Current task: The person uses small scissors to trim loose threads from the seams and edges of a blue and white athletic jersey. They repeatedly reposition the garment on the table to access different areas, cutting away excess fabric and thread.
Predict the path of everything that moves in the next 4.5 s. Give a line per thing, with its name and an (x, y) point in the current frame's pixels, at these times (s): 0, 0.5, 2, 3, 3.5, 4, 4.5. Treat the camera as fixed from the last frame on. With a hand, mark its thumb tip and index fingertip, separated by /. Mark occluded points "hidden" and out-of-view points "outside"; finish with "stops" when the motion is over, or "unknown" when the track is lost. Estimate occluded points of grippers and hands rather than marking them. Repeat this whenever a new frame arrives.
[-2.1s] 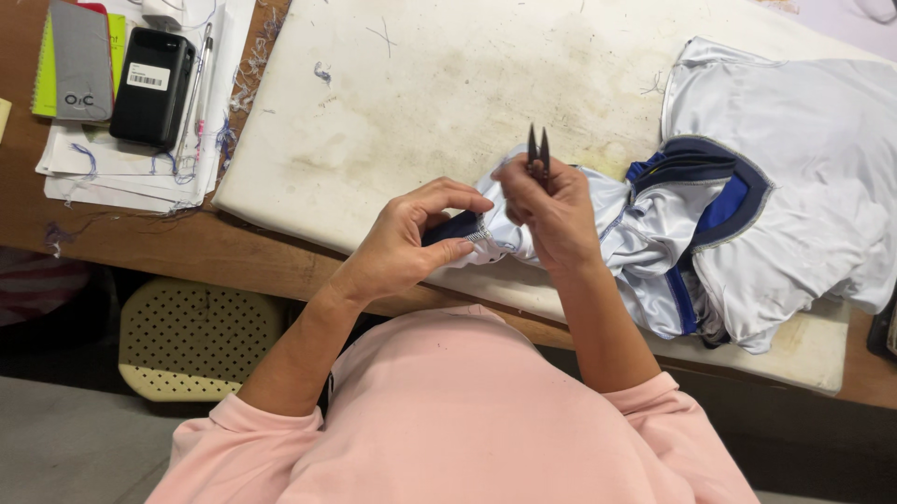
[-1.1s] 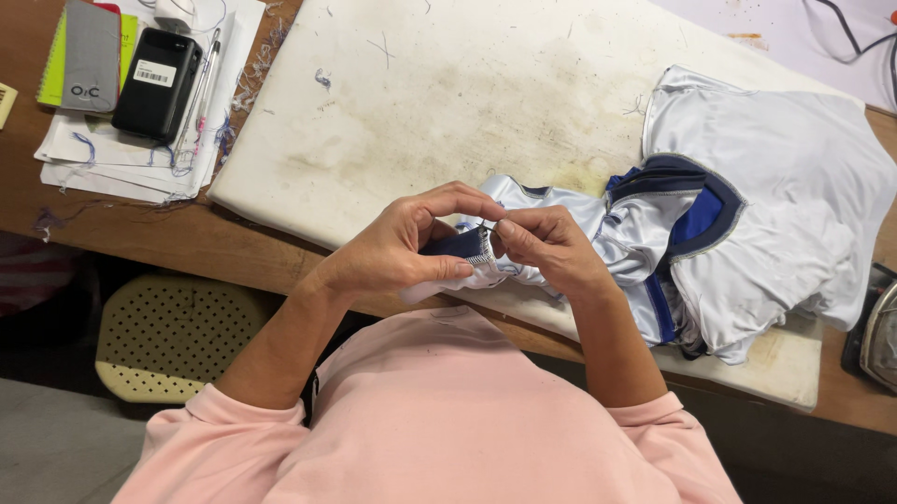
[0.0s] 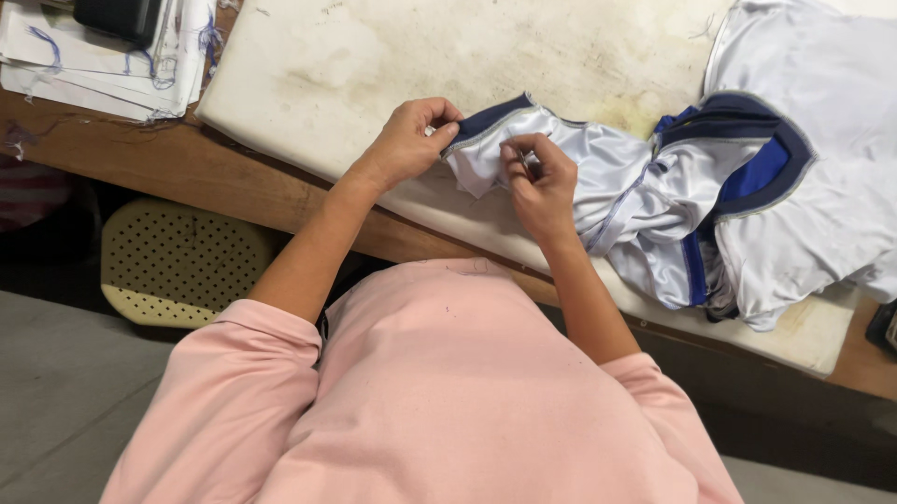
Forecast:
blue and white athletic jersey: (624, 196) (632, 203) (547, 175) (544, 210) (554, 220) stops
small thread snips: (530, 164) (574, 140) (610, 284) (597, 214) (618, 211) (608, 238) (597, 220)
left hand: (459, 126)/(466, 128) (477, 142)/(490, 135) (376, 104)/(384, 98) (544, 185)/(562, 172) (545, 198)/(571, 182) (550, 193)/(578, 178) (555, 194)/(574, 183)
right hand: (515, 158)/(512, 152) (539, 164)/(535, 159) (589, 271)/(598, 277) (564, 191)/(580, 188) (590, 199)/(593, 192) (585, 210)/(590, 216) (586, 208)/(592, 218)

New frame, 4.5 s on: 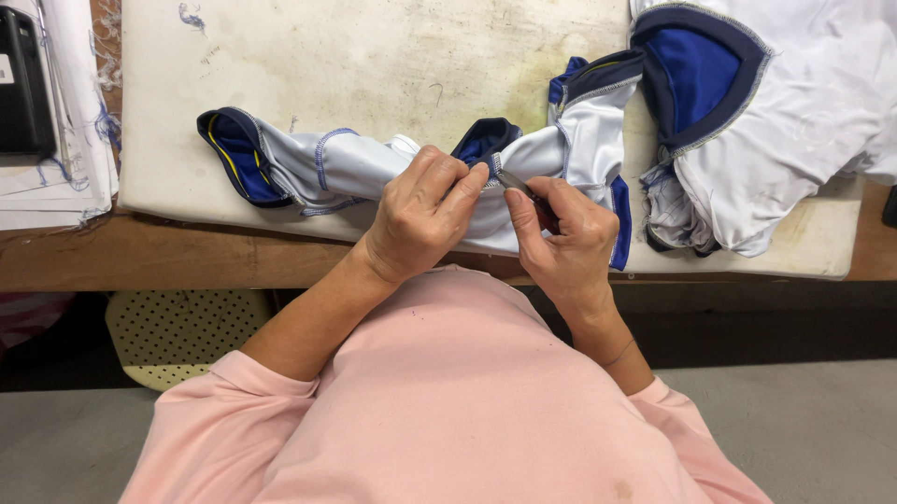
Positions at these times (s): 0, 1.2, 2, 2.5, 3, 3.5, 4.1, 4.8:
blue and white athletic jersey: (484, 210) (494, 131) (453, 116) (459, 115) (454, 129) (445, 127) stops
small thread snips: (526, 193) (619, 218) (536, 216) (502, 144) (536, 120) (501, 168) (510, 157) (519, 172)
left hand: (473, 179)/(482, 164) (337, 239)/(370, 235) (396, 147)/(386, 122) (453, 149)/(444, 138) (458, 160)/(453, 150) (459, 164)/(459, 155) (420, 144)/(430, 130) (438, 159)/(449, 149)
right hand: (509, 185)/(522, 191) (622, 213)/(609, 193) (530, 217)/(542, 185) (479, 144)/(475, 127) (497, 126)/(501, 126) (483, 162)/(493, 164) (487, 165)/(502, 146) (481, 155)/(493, 148)

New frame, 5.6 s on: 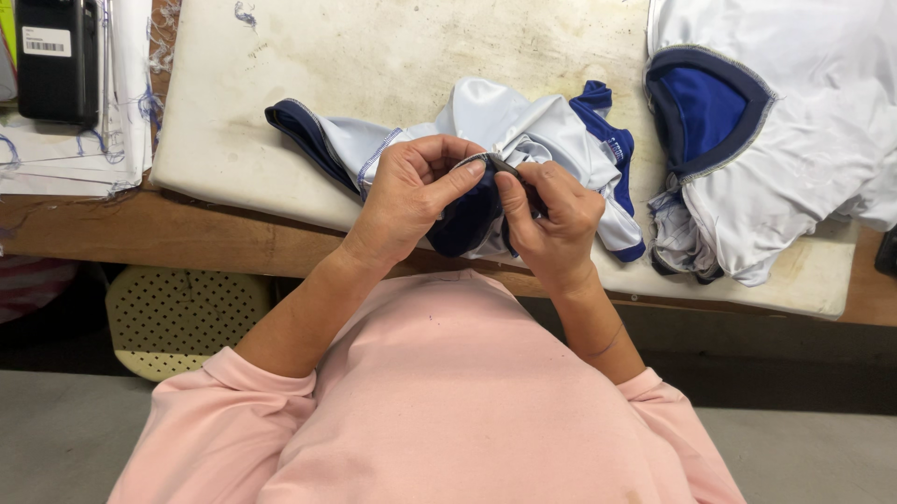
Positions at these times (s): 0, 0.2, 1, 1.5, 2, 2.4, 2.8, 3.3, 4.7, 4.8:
blue and white athletic jersey: (484, 140) (480, 142) (487, 142) (493, 129) (413, 93) (402, 92) (618, 102) (479, 113) (428, 154) (428, 144)
small thread snips: (516, 176) (512, 178) (651, 183) (620, 210) (633, 218) (621, 118) (588, 125) (511, 142) (604, 125) (600, 122)
left hand: (479, 169)/(488, 160) (479, 167)/(487, 158) (392, 111)/(387, 99) (449, 171)/(462, 158) (234, 45)/outside (511, 205)/(544, 190) (394, 46)/(409, 35) (459, 149)/(457, 132) (565, 125)/(564, 112) (550, 135)/(555, 115)
right hand: (498, 171)/(513, 175) (495, 174)/(510, 178) (639, 175)/(650, 178) (605, 211)/(624, 203) (620, 215)/(620, 208) (613, 114)/(616, 112) outside (479, 142)/(481, 113) (571, 125)/(577, 117) (559, 133)/(567, 123)

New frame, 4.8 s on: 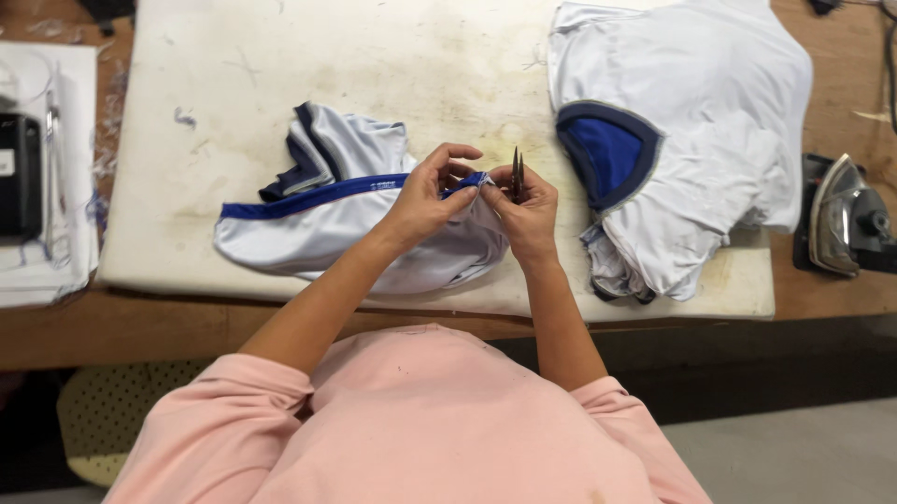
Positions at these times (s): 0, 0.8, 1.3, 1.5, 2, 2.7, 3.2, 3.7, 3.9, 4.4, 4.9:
blue and white athletic jersey: (364, 210) (328, 221) (326, 217) (329, 217) (315, 212) (338, 206) (396, 203) (293, 191) (261, 155) (282, 126) (324, 123)
small thread snips: (517, 175) (485, 181) (456, 231) (457, 230) (481, 251) (546, 239) (540, 174) (555, 178) (562, 180) (542, 226) (542, 226)
left hand: (473, 192)/(475, 174) (422, 252)/(442, 234) (417, 261)/(440, 222) (419, 266)/(444, 225) (444, 275)/(465, 237) (421, 275)/(434, 234) (259, 154)/(247, 147) (133, 186)/(159, 161) (221, 270)/(233, 240) (270, 259)/(273, 240) (344, 244)/(344, 227)
right hand: (483, 188)/(489, 179) (446, 194)/(451, 192) (459, 225)/(461, 241) (458, 225)/(464, 243) (485, 241)/(484, 258) (520, 242)/(524, 228) (534, 166)/(545, 151) (684, 137)/(693, 127) (559, 181)/(565, 176) (325, 294)/(323, 264) (462, 248)/(458, 244)

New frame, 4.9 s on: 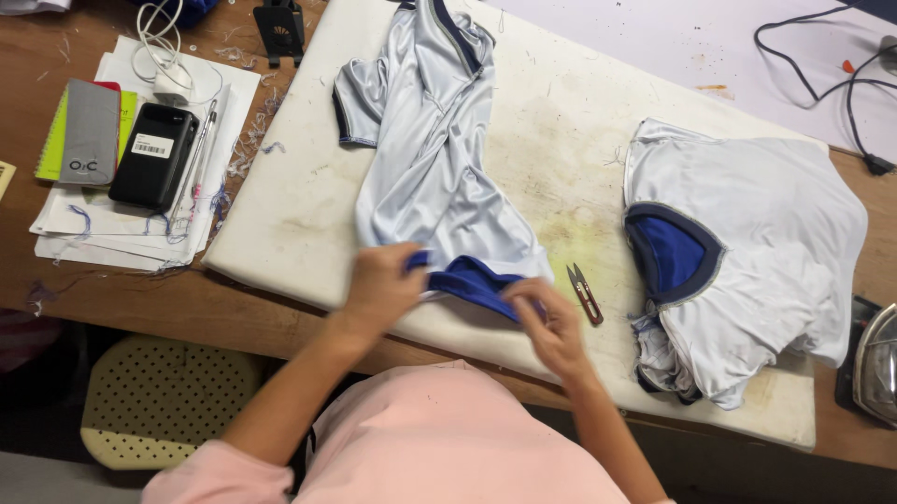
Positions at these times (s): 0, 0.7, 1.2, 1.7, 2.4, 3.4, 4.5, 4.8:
blue and white athletic jersey: (435, 168) (500, 253) (514, 278) (467, 268) (535, 224) (374, 221) (383, 230) (406, 220)
small thread snips: (584, 294) (584, 294) (584, 294) (584, 294) (584, 294) (584, 294) (601, 257) (558, 215)
left hand: (424, 268)/(427, 254) (452, 274)/(473, 267) (477, 276)/(514, 255) (283, 106)/(302, 96) (355, 198)/(352, 187) (276, 204)/(272, 198) (538, 205)/(535, 197) (437, 147)/(425, 149)
right hand: (522, 293)/(519, 289) (449, 217)/(445, 195) (450, 232)/(449, 198) (570, 318)/(542, 279) (524, 239)/(512, 219) (674, 214)/(656, 200) (563, 254)/(567, 246) (530, 221)/(529, 215)

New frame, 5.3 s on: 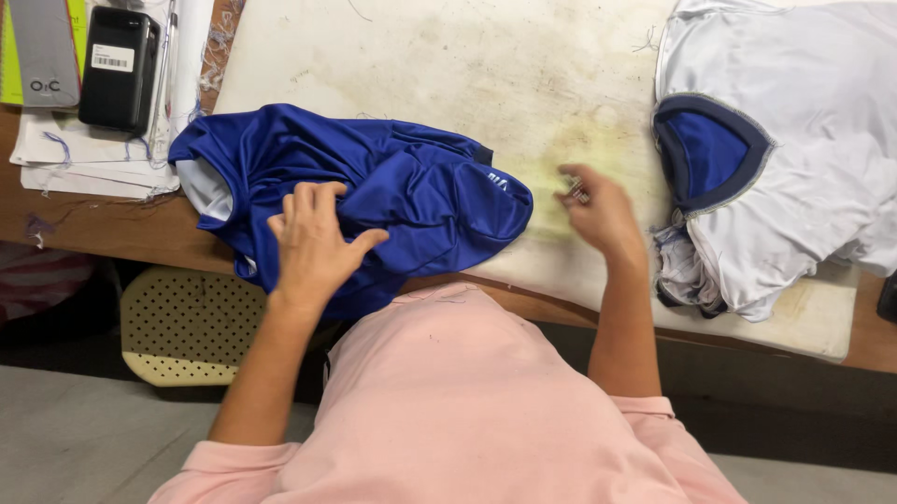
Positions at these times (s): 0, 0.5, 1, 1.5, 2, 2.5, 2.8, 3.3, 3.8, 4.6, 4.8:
blue and white athletic jersey: (357, 203) (398, 204) (363, 216) (361, 211) (364, 208) (362, 206) (362, 209) (360, 210) (359, 208) (607, 61) (485, 139)
small thread snips: (575, 192) (654, 187) (495, 231) (534, 233) (529, 236) (500, 206) (520, 204) (550, 200) (578, 197) outside (604, 184)
left hand: (373, 234)/(344, 198) (293, 178)/(264, 152) (361, 260)/(341, 174) (462, 246)/(452, 238) (414, 243)/(410, 232) (453, 229)/(444, 229) (451, 222)/(448, 229) (454, 230)/(451, 233) (535, 231)/(511, 212) (543, 91)/outside (462, 184)/(433, 103)
right hand: (551, 197)/(556, 170) (627, 177)/(643, 170) (480, 229)/(491, 215) (505, 230)/(507, 230) (500, 237)/(505, 237) (481, 211)/(495, 201) (476, 248)/(484, 230) (467, 245)/(482, 248) (560, 204)/(557, 196) (717, 62)/(763, 52) (575, 189)/(592, 186)

